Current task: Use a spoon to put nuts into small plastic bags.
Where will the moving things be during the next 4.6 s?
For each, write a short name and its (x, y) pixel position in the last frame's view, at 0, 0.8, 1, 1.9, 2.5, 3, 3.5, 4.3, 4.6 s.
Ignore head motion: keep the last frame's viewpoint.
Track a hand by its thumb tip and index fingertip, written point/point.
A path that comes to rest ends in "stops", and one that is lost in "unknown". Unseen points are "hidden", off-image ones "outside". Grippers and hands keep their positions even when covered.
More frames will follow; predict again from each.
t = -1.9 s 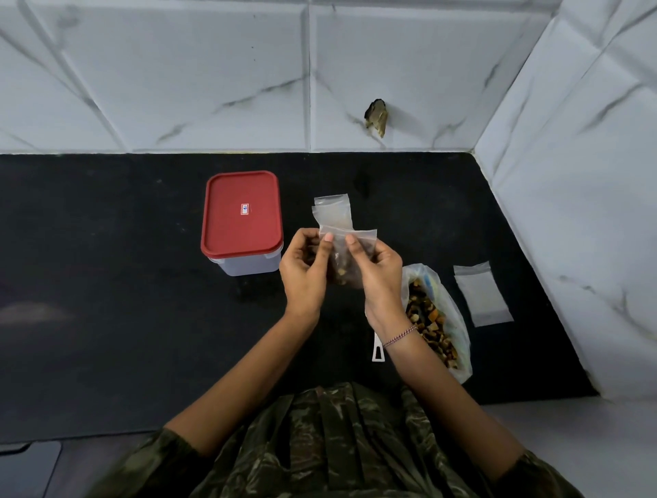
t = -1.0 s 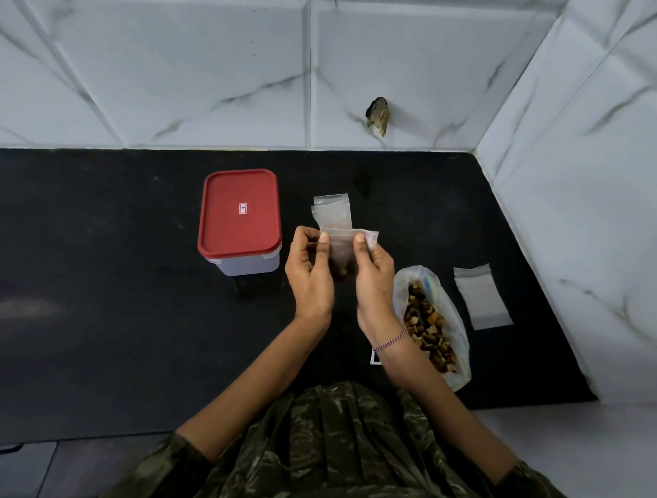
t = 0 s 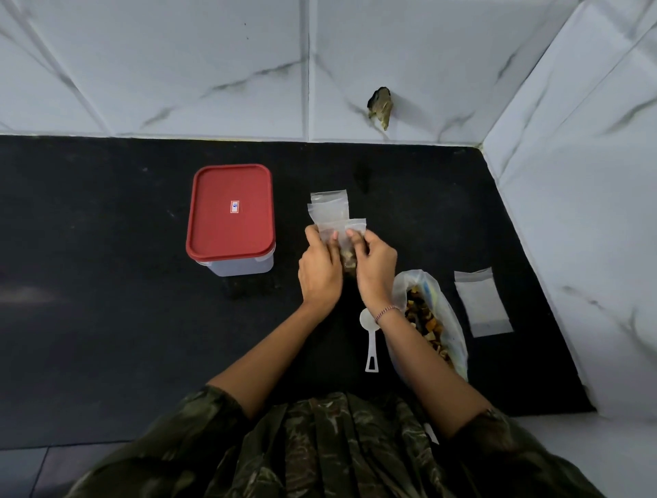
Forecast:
small clear zip bag with nuts: (346, 244) (338, 235) stops
small clear zip bag: (483, 304) (483, 304) (483, 304) (483, 304) (483, 304) (479, 304) (476, 304) (479, 273) (460, 269)
left hand: (333, 231)/(324, 231) (320, 236)/(311, 221) (323, 238)/(323, 223) (325, 235)/(323, 206) (411, 250)/(407, 236) (476, 297)/(489, 297) (485, 301)/(466, 295) (476, 259)/(483, 272) (454, 259)/(464, 261)
right hand: (350, 230)/(347, 244) (352, 235)/(356, 222) (339, 236)/(337, 223) (350, 231)/(343, 205) (411, 259)/(408, 223) (498, 294)/(501, 272) (503, 314)/(507, 295) (508, 287)/(520, 265) (502, 257)/(504, 255)

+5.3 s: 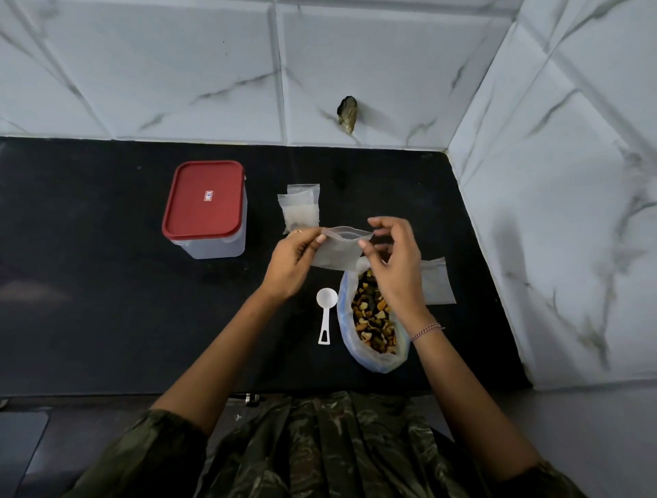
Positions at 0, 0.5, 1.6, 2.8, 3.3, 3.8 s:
small clear zip bag: (340, 249) (316, 264) (307, 270) (305, 303) (323, 315) (331, 319)
white plastic measuring spoon: (325, 312) (325, 312) (325, 312) (388, 286) (372, 297) (372, 304)
left hand: (321, 237)/(334, 237) (310, 241)/(323, 242) (325, 282)/(312, 254) (323, 310)/(311, 288) (339, 324)/(326, 305) (345, 330)/(335, 311)
right hand: (361, 241)/(367, 221) (321, 255)/(325, 239) (320, 246)/(311, 232) (388, 293)/(394, 289) (375, 309)/(375, 294) (375, 296)/(374, 295)

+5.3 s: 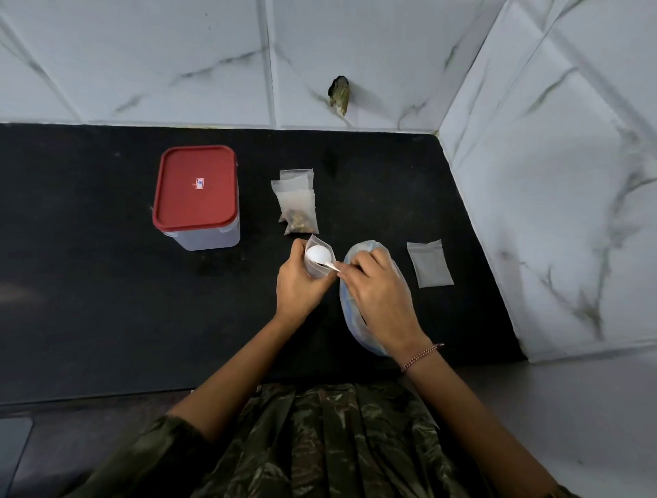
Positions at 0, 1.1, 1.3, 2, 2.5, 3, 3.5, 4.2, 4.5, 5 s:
small clear zip bag: (319, 262) (333, 306) (337, 312) (339, 312) (340, 311) (341, 312) (330, 305) (323, 280) (324, 276) (325, 273)
white plastic measuring spoon: (331, 265) (408, 305) (408, 310) (389, 287) (386, 294) (380, 296) (394, 293) (355, 275) (341, 280) (364, 268)
left hand: (344, 265)/(320, 254) (350, 311)/(335, 301) (354, 318)/(339, 305) (356, 317)/(343, 306) (358, 316)/(345, 304) (357, 318)/(345, 306) (347, 311)/(335, 300) (348, 284)/(329, 274) (350, 282)/(325, 276) (345, 278)/(327, 270)
right hand: (345, 280)/(339, 262) (409, 297)/(409, 293) (406, 301)/(409, 302) (392, 287)/(391, 281) (391, 287)/(391, 291) (387, 290)/(385, 295) (402, 294)/(396, 297) (367, 271)/(362, 268) (347, 283)/(343, 274) (369, 269)/(368, 263)

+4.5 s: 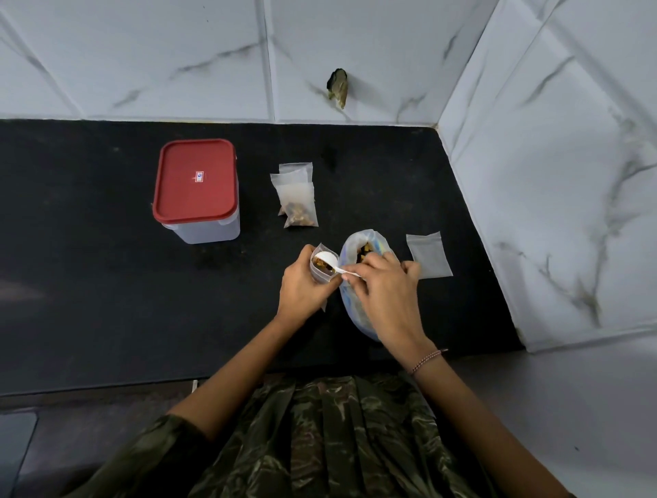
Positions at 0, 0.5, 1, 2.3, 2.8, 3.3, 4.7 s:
small clear zip bag: (323, 267) (324, 264) (328, 278) (333, 288) (327, 285) (331, 285) (334, 293)
white plastic measuring spoon: (340, 270) (363, 257) (380, 267) (371, 274) (377, 256) (374, 263) (366, 273)
left hand: (349, 272)/(325, 267) (344, 268)/(327, 261) (347, 281)/(333, 272) (351, 294)/(340, 281) (346, 290)/(335, 277) (348, 292)/(339, 275) (351, 298)/(344, 276)
right hand: (347, 273)/(343, 264) (368, 260)/(367, 253) (384, 266)/(381, 262) (375, 273)/(371, 278) (386, 253)/(380, 256) (375, 270)/(377, 253) (373, 268)/(369, 270)

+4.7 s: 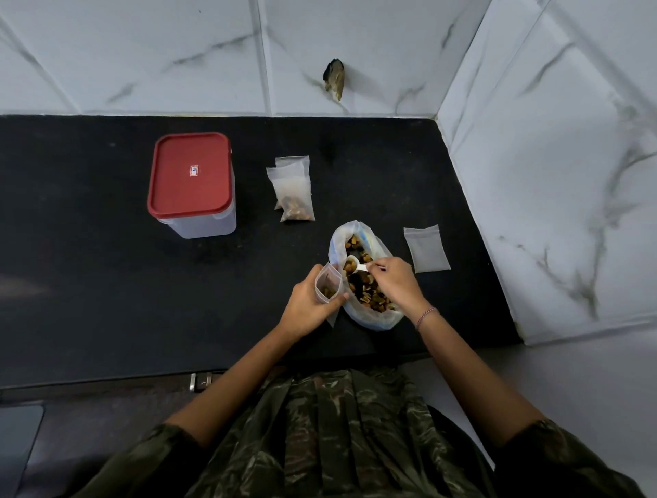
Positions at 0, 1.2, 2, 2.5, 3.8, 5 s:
small clear zip bag: (330, 286) (315, 258) (308, 246) (304, 248) (269, 254) (282, 216)
white plastic measuring spoon: (362, 267) (341, 249) (332, 245) (319, 251) (305, 269) (309, 277)
left hand: (347, 292)/(340, 270) (335, 262)/(319, 249) (330, 250)/(310, 239) (324, 254)/(304, 238) (296, 261)/(271, 238) (265, 194)/(269, 198)
right hand: (369, 262)/(366, 264) (352, 249)/(344, 245) (343, 254)/(338, 244) (337, 265)/(332, 248) (291, 281)/(300, 251) (273, 197)/(281, 193)

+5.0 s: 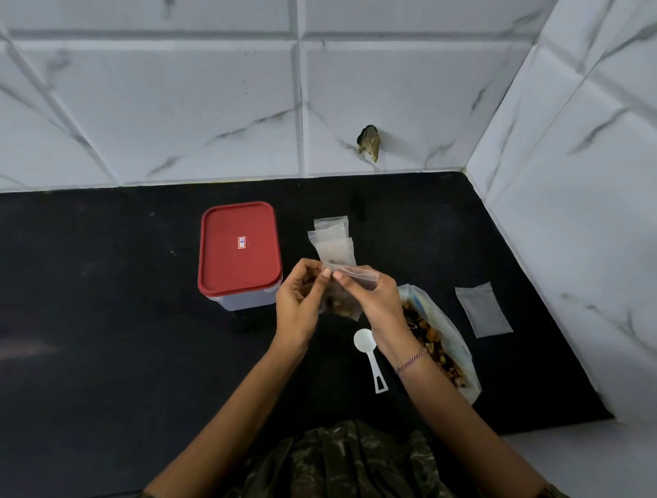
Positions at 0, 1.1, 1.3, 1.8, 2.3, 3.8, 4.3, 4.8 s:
small clear zip bag: (344, 292) (343, 287) (343, 288) (328, 290) (339, 282) (339, 273) stops
left hand: (327, 270)/(329, 273) (323, 271)/(327, 283) (319, 266)/(327, 279) (297, 258)/(308, 273) (311, 256)/(323, 264) (334, 290)/(332, 261) (377, 283)/(369, 250) (476, 299)/(452, 279)
right hand: (335, 272)/(338, 265) (355, 261)/(338, 269) (362, 255)/(352, 265) (375, 256)/(368, 286) (348, 278)/(349, 283) (349, 289)/(342, 259) (379, 282)/(376, 244) (490, 299)/(490, 276)

